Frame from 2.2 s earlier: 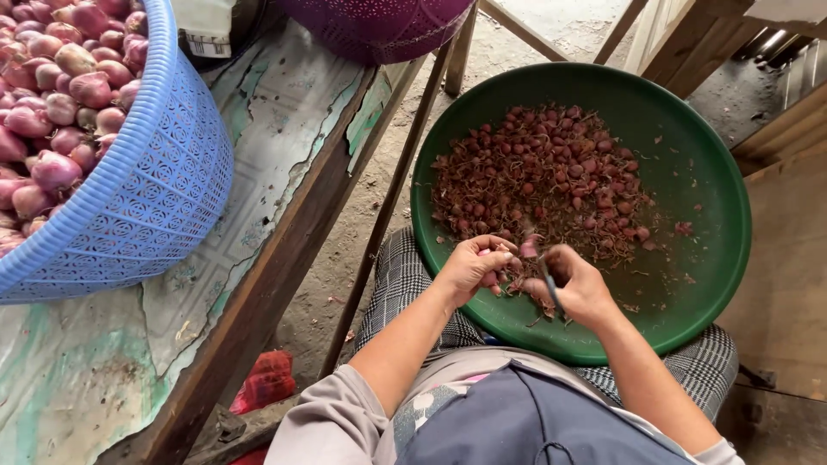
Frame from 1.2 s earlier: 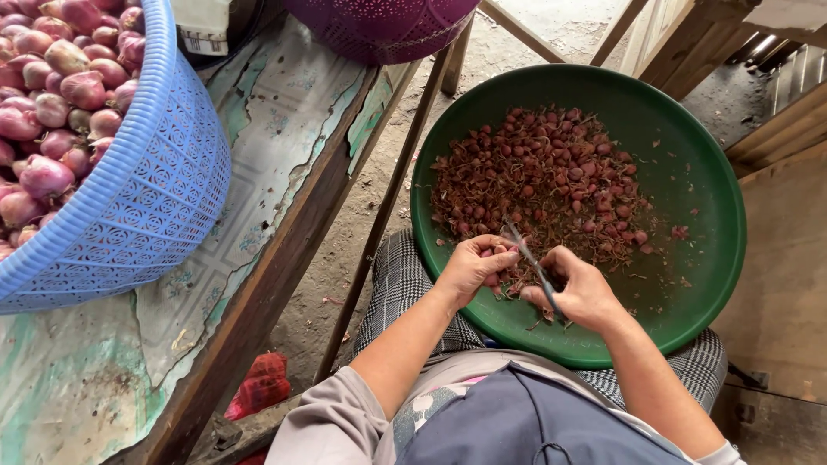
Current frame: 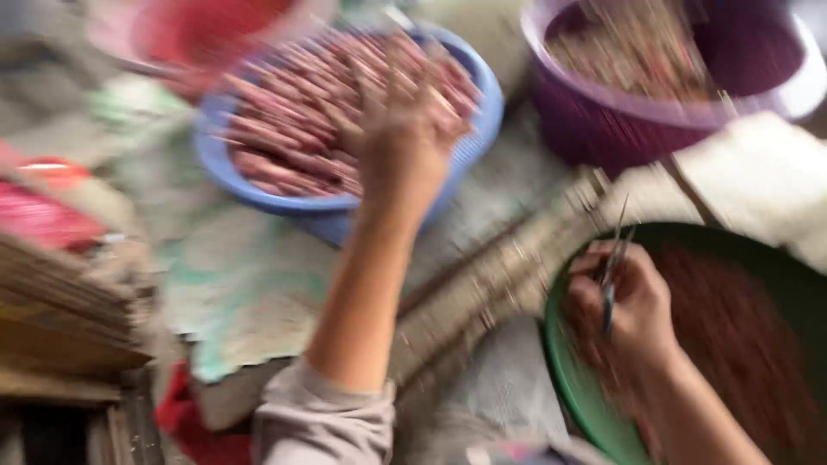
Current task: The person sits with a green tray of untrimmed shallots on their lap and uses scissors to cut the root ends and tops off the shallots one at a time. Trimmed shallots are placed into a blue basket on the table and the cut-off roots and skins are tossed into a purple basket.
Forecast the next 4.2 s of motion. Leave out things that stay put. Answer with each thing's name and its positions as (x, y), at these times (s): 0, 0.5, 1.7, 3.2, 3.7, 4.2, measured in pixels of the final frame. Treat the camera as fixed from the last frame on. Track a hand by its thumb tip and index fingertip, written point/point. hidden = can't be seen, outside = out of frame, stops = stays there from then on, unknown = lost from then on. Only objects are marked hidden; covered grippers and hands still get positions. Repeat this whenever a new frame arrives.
dark-handled scissors: (610, 274) (730, 424) (665, 408) (650, 448) (644, 451) (656, 452)
small red shallot: hidden hidden (626, 371) (608, 393) (618, 406) hidden
left hand: (463, 134)/(441, 59) (557, 394)/(567, 376) (628, 375)/(628, 366) (606, 401)/(607, 390) (617, 409)/(617, 403) (604, 391)/(609, 388)
right hand: (580, 283)/(594, 252) (690, 418)/(716, 408) (645, 415)/(671, 415) outside/(653, 459) (627, 458)/(648, 462) (634, 456)/(655, 456)

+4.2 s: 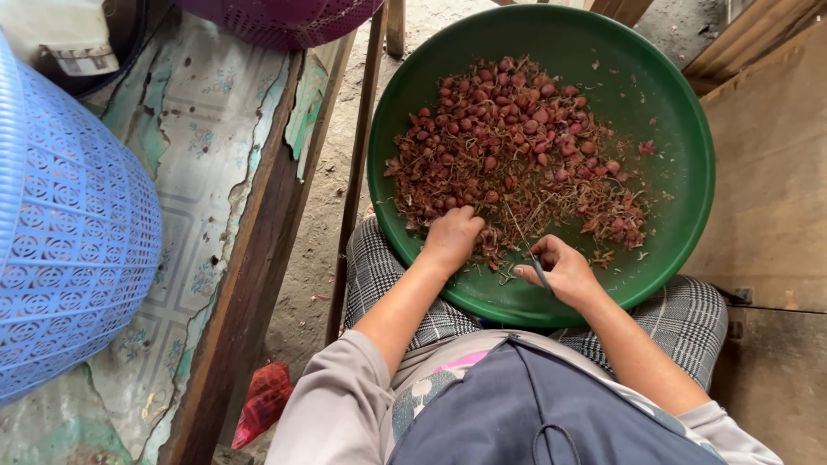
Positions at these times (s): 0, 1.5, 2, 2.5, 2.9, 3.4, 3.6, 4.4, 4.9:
dark-handled scissors: (531, 253) (534, 268) (545, 274) (587, 254) (589, 245) (562, 242) (600, 230) (553, 218) (542, 261)
small red shallot: hidden (505, 244) (463, 223) hidden hidden hidden hidden hidden hidden
left hand: (475, 233)/(477, 227) (501, 242)/(502, 235) (461, 218)/(461, 219) (478, 216)/(479, 215) (520, 229)/(516, 219) (498, 205)/(493, 196) (494, 201)/(492, 192) (531, 227)/(530, 224) (522, 228)/(520, 227)
right hand: (518, 270)/(532, 256) (531, 292)/(543, 268) (528, 284)/(544, 267) (570, 262)/(584, 257) (571, 257)/(588, 246) (554, 250)/(573, 242) (578, 238)/(604, 232) (539, 231)/(555, 209) (532, 277)/(548, 261)

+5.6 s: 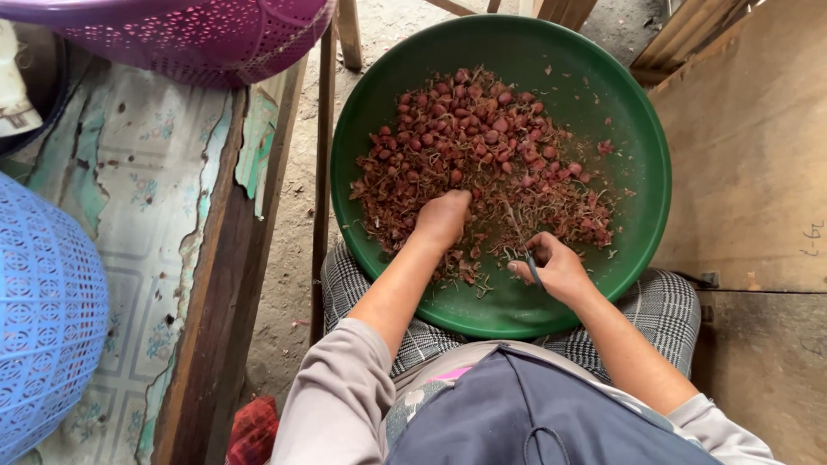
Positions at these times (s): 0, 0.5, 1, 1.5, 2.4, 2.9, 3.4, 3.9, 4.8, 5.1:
dark-handled scissors: (526, 251) (523, 244) (510, 274) (511, 276) (522, 222) (516, 210) (464, 177) (491, 227) (510, 262) (515, 260)
small red shallot: hidden hidden hidden hidden hidden hidden hidden (483, 227) (484, 249) (487, 249)
left hand: (463, 212)/(465, 204) (474, 252)/(472, 238) (487, 252)/(485, 251) (486, 262)/(482, 260) (477, 241)/(476, 245) (471, 236)/(475, 235) (459, 230)/(461, 239) (475, 235)/(477, 241) (487, 253)/(484, 245) (485, 251)/(485, 244)
right hand: (511, 266)/(525, 250) (510, 265)/(524, 245) (503, 299)/(517, 273) (506, 296)/(518, 283) (516, 231)/(523, 210) (503, 224)/(511, 203) (480, 190)/(481, 164) (490, 247)/(494, 213) (507, 288)/(522, 266) (507, 280)/(525, 263)

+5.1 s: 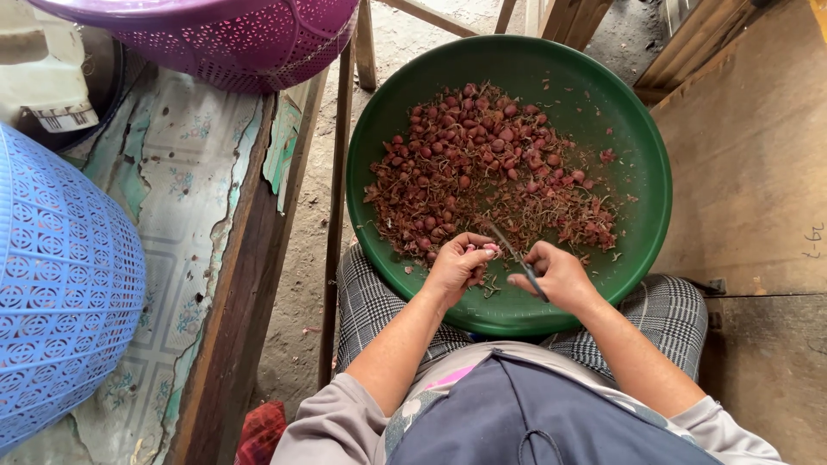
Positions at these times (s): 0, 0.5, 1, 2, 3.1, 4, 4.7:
dark-handled scissors: (519, 261) (510, 240) (476, 202) (544, 201) (505, 274) (506, 287) (539, 268)
small red shallot: (492, 249) (484, 244) (393, 191) hidden hidden hidden hidden
left hand: (490, 251)/(490, 244) (484, 241)/(487, 239) (414, 204)/(408, 211) (407, 243)/(409, 205) (471, 255)/(465, 249) (469, 245)/(462, 237) (442, 238)/(441, 231)
right hand: (512, 280)/(529, 264) (497, 254)/(506, 228) (455, 234)/(458, 195) (519, 213)/(529, 193) (493, 292)/(501, 275) (491, 297)/(502, 282) (518, 273)/(533, 256)

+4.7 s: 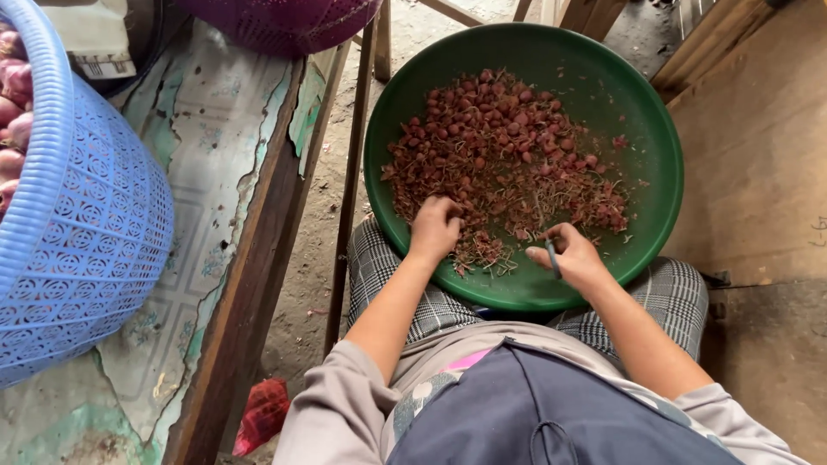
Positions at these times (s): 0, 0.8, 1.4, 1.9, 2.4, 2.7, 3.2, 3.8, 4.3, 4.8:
dark-handled scissors: (549, 248) (515, 252) (539, 267) (553, 235) (513, 245) (504, 248) (524, 241) (519, 238) (513, 239) (509, 238)
small red shallot: hidden hidden hidden hidden (449, 204) (483, 216) hidden hidden hidden hidden
small red shallot: hidden hidden hidden hidden hidden hidden hidden (473, 207) (487, 221) (486, 220)
left hand: (454, 216)/(454, 209) (500, 243)/(495, 234) (444, 208)/(441, 203) (437, 210)/(436, 199) (450, 204)/(449, 199) (477, 218)/(479, 212) (458, 205)/(459, 205) (475, 211)/(468, 204) (486, 220)/(490, 217) (489, 223)/(485, 214)
right hand: (529, 252)/(544, 238) (513, 278)/(527, 261) (519, 276)/(534, 258) (542, 261)/(566, 243) (505, 264)/(517, 245) (494, 265)/(508, 247) (506, 248)/(522, 235) (509, 258)/(524, 242) (507, 259)/(520, 245) (503, 261)/(519, 245)

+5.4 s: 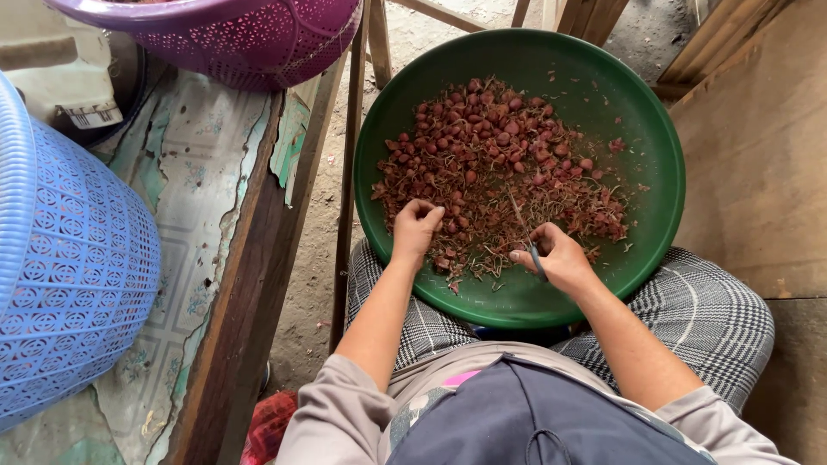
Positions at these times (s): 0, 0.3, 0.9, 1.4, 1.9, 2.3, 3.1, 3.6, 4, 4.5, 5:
dark-handled scissors: (529, 240) (521, 248) (517, 231) (517, 214) (501, 267) (509, 250) (512, 251) (478, 240) (322, 227) (518, 218) (536, 205)
small red shallot: hidden hidden (500, 231) (488, 248) (471, 249) (463, 250) hidden hidden hidden hidden hidden
small red shallot: hidden hidden hidden hidden hidden hidden (465, 231) (441, 220) hidden hidden hidden
left hand: (443, 210)/(439, 211) (458, 230)/(454, 215) (496, 231)/(490, 236) (482, 257)/(482, 251) (464, 247)/(463, 241) (458, 242)/(455, 239) (468, 227)/(467, 225) (433, 214)/(435, 210) (35, 170)/outside (411, 227)/(407, 217) (442, 254)/(451, 237)
right hand: (513, 256)/(529, 243) (510, 265)/(528, 250) (499, 245)/(507, 217) (492, 245)/(497, 220) (499, 292)/(504, 265) (501, 274)/(512, 256) (508, 275)/(520, 252) (465, 261)/(466, 235) (310, 258)/(296, 218) (500, 234)/(514, 209) (514, 225)/(523, 199)

